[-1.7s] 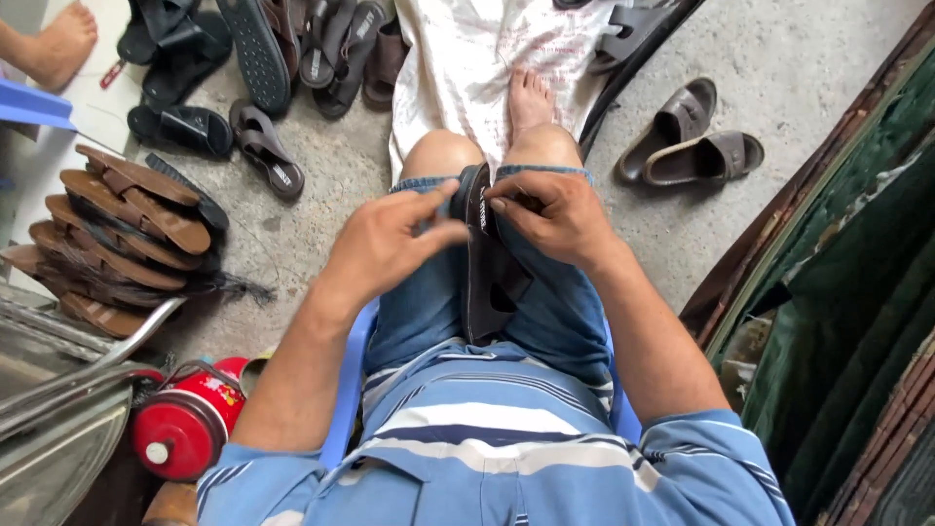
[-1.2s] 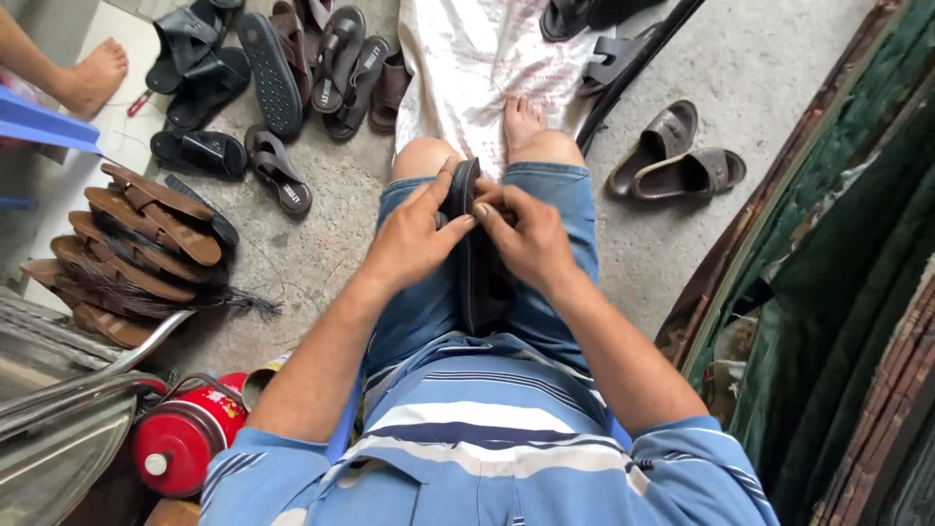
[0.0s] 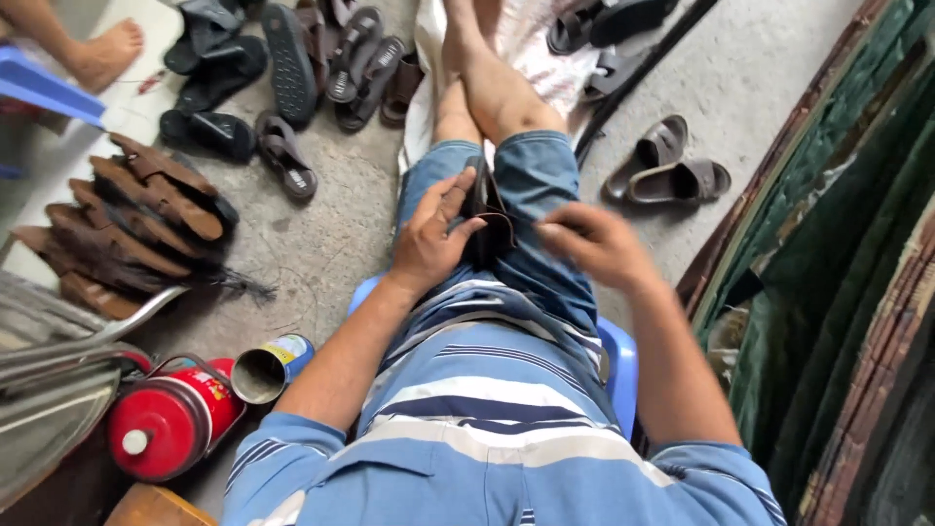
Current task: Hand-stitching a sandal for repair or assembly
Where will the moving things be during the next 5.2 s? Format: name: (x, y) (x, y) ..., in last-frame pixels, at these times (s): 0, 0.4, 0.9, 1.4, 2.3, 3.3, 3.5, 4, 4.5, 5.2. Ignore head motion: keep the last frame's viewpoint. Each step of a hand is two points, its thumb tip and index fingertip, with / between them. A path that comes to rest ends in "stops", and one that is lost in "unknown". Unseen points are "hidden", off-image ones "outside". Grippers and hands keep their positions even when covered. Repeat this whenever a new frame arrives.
dark brown sandal: (486, 213) (495, 196) (497, 176) (496, 178) (487, 167) (491, 169) (501, 174) stops
thin dark sewing thread: (500, 215) (505, 199) (506, 182) (504, 184) (492, 184) (500, 175) (524, 168) (504, 184) (518, 179) (520, 170)
left hand: (485, 223)/(474, 176) (480, 202)/(470, 143) (482, 191)/(482, 140) (489, 189)/(488, 142) (444, 188)/(446, 178) (476, 174)/(495, 151) (511, 181)/(515, 162) (495, 187)/(498, 180) (487, 199)/(490, 189) (431, 142)/(456, 150)
right hand: (544, 229)/(539, 229) (636, 196)/(626, 163) (525, 177)/(501, 163) (524, 183)/(496, 166) (507, 170)/(494, 158) (558, 180)/(527, 155) (569, 179)/(538, 154) (513, 178)/(515, 183) unknown

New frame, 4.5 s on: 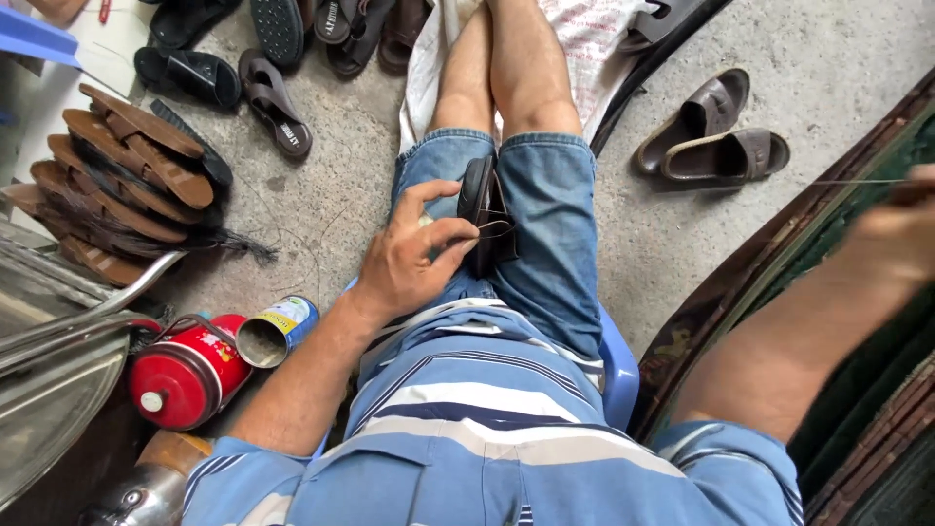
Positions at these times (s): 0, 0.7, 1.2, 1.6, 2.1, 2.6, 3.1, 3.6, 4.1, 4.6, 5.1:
metal stitching awl: hidden hidden hidden hidden hidden hidden hidden hidden hidden (550, 198) (570, 198)
thin dark sewing thread: (504, 224) (502, 228) (498, 223) (502, 226) (494, 230) (487, 223) (479, 225) (511, 216) stops
left hand: (466, 245)/(470, 237) (385, 214)/(417, 222) (408, 203)/(431, 188) (468, 224)/(476, 167) (481, 225)/(481, 177) (421, 246)/(424, 237) (459, 221)/(460, 191) (509, 221)/(506, 193) (505, 210)/(507, 202) (498, 210)/(500, 197) (487, 204)/(490, 194)

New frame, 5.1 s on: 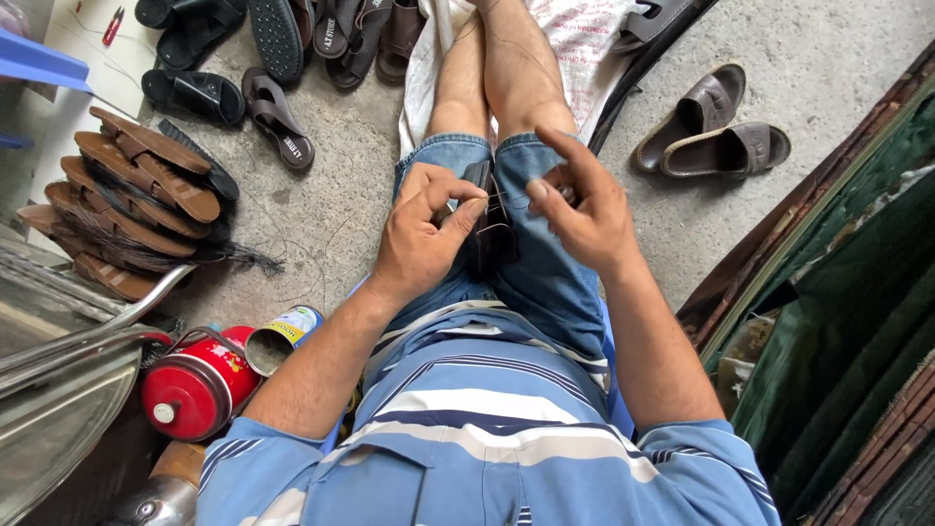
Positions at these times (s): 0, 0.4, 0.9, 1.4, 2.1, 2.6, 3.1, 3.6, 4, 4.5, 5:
dark brown sandal: (489, 216) (483, 212) (479, 211) (486, 215) (486, 219) (481, 218) (457, 190) (449, 204) (443, 202) (439, 198) (432, 192)
metal stitching awl: (561, 191) (535, 199) (501, 208) (508, 206) (518, 202) hidden hidden hidden hidden hidden hidden
thin dark sewing thread: (500, 207) (491, 222) (491, 216) (502, 225) (497, 232) (483, 228) (473, 226) (465, 224) (438, 229) stops
left hand: (478, 200)/(481, 190) (474, 227)/(475, 220) (481, 226)/(484, 224) (470, 234)/(477, 232) (407, 259)/(416, 266) (437, 219)/(455, 189) (457, 227)/(434, 165) (310, 183)/(322, 205) (432, 236)/(426, 185) (429, 225)/(422, 177) (432, 225)/(418, 176)
right hand: (532, 181)/(528, 154) (505, 194)/(499, 185) (497, 215)/(497, 202) outside (503, 194)/(497, 186) (498, 198)/(487, 190) (474, 203)/(464, 191) (508, 225)/(492, 177) (462, 223)/(434, 213) (465, 217)/(425, 210) (451, 221)/(425, 209)

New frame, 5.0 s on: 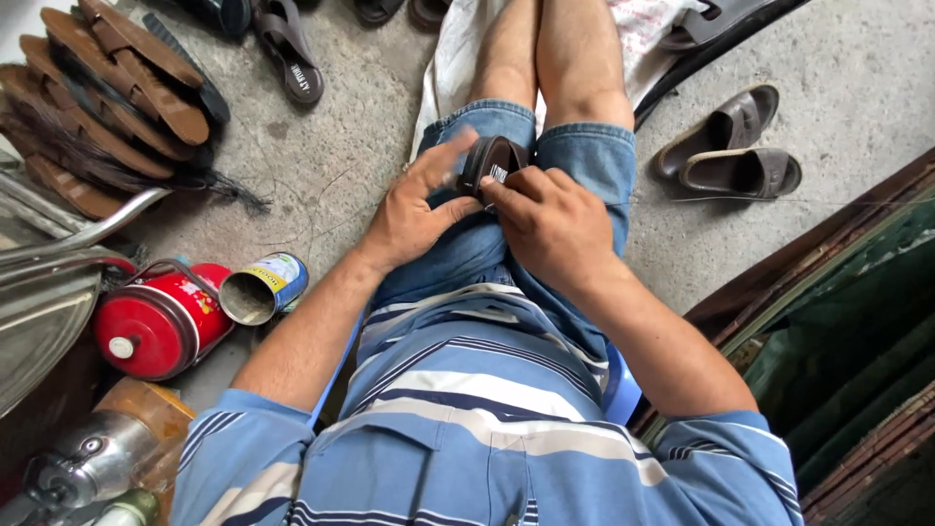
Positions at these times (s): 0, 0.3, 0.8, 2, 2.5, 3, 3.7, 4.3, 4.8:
dark brown sandal: (492, 171) (490, 177) (486, 175) (504, 185) (493, 182) (494, 190) (486, 182) (498, 182) (495, 181)
metal stitching awl: hidden hidden hidden (544, 216) (498, 207) (500, 197) (503, 182) hidden hidden
thin dark sewing thread: (491, 207) (490, 206) (478, 206) (517, 195) (479, 213) (519, 207) (493, 203) stops
left hand: (482, 206)/(482, 151) (432, 211)/(432, 197) (456, 214)/(463, 201) (486, 198)/(491, 190) (464, 223)/(469, 216) (461, 223)/(468, 217) (425, 215)/(444, 187) (389, 151)/(375, 151) (471, 209)/(478, 149)
right hand: (506, 206)/(483, 189) (511, 205)/(483, 190) (500, 209)/(472, 191) (560, 222)/(536, 174) (486, 218)/(490, 203) (913, 157)/(919, 157) (490, 184)/(481, 167) (523, 211)/(504, 186) (513, 203)/(485, 184)

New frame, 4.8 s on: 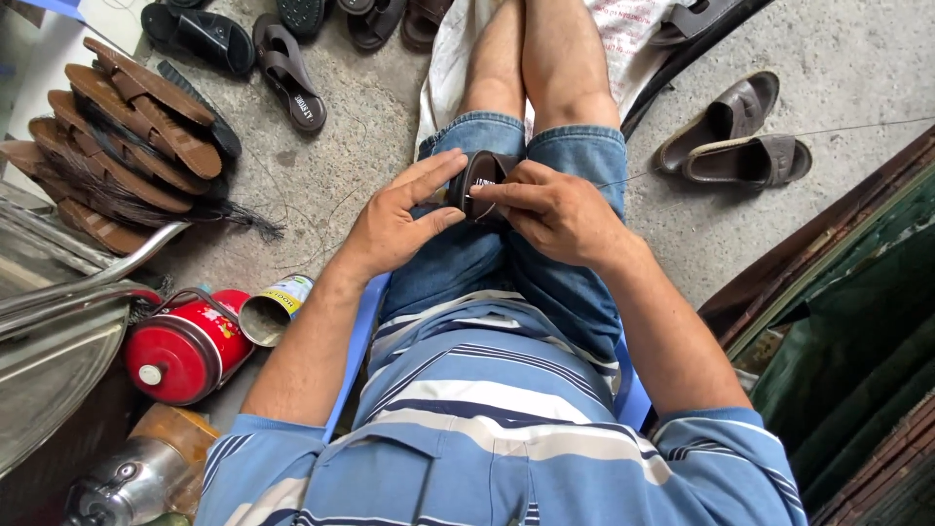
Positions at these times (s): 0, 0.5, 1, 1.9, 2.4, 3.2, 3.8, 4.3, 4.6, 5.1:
thin dark sewing thread: (485, 213) hidden hidden (502, 202) (482, 208) (516, 206) (486, 213) stops
left hand: (462, 215)/(464, 157) (473, 218)/(472, 163) (408, 246)/(415, 234) (488, 219)/(490, 177) (464, 216)/(467, 206) (446, 226)/(457, 200) (419, 222)/(439, 220) (393, 183)/(416, 186) (439, 195)/(441, 151) (463, 215)/(466, 167)
right hand: (502, 207)/(472, 191) (495, 214)/(470, 202) (492, 209)/(480, 202) (563, 209)/(523, 176) (482, 209)/(485, 220) (589, 193)/(590, 154) (483, 191)/(474, 180) (496, 223)/(488, 172) (503, 206)/(477, 186) (506, 211)/(469, 193)

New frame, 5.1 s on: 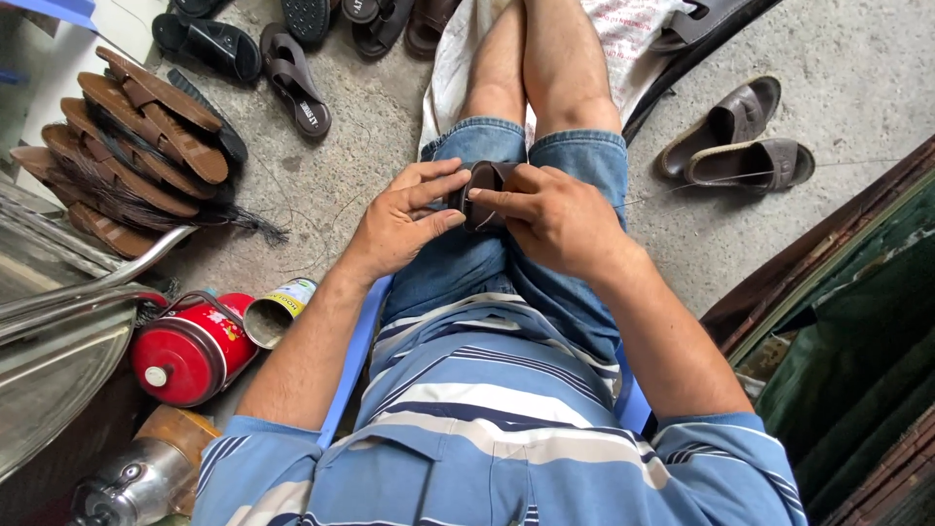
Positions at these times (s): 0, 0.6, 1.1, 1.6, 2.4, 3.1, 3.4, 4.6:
dark brown sandal: (486, 194) (474, 204) (466, 204) (472, 202) (482, 206) (482, 202) (481, 213) (477, 205)
thin dark sewing thread: (485, 219) (463, 224) (445, 229) (442, 217) (499, 219) (463, 235) (487, 230) hidden
left hand: (462, 218)/(465, 171) (449, 241)/(422, 175) (427, 241)/(433, 227) (417, 234)/(441, 175) (467, 229)/(471, 199) (458, 243)/(461, 238) (446, 245)/(447, 240) (414, 220)/(435, 192)
right hand: (504, 214)/(468, 197) (480, 236)/(465, 227) (475, 233)/(452, 219) (483, 229)/(455, 209) (545, 228)/(503, 195) (478, 235)/(485, 226) (901, 132)/outside (483, 222)/(479, 206)

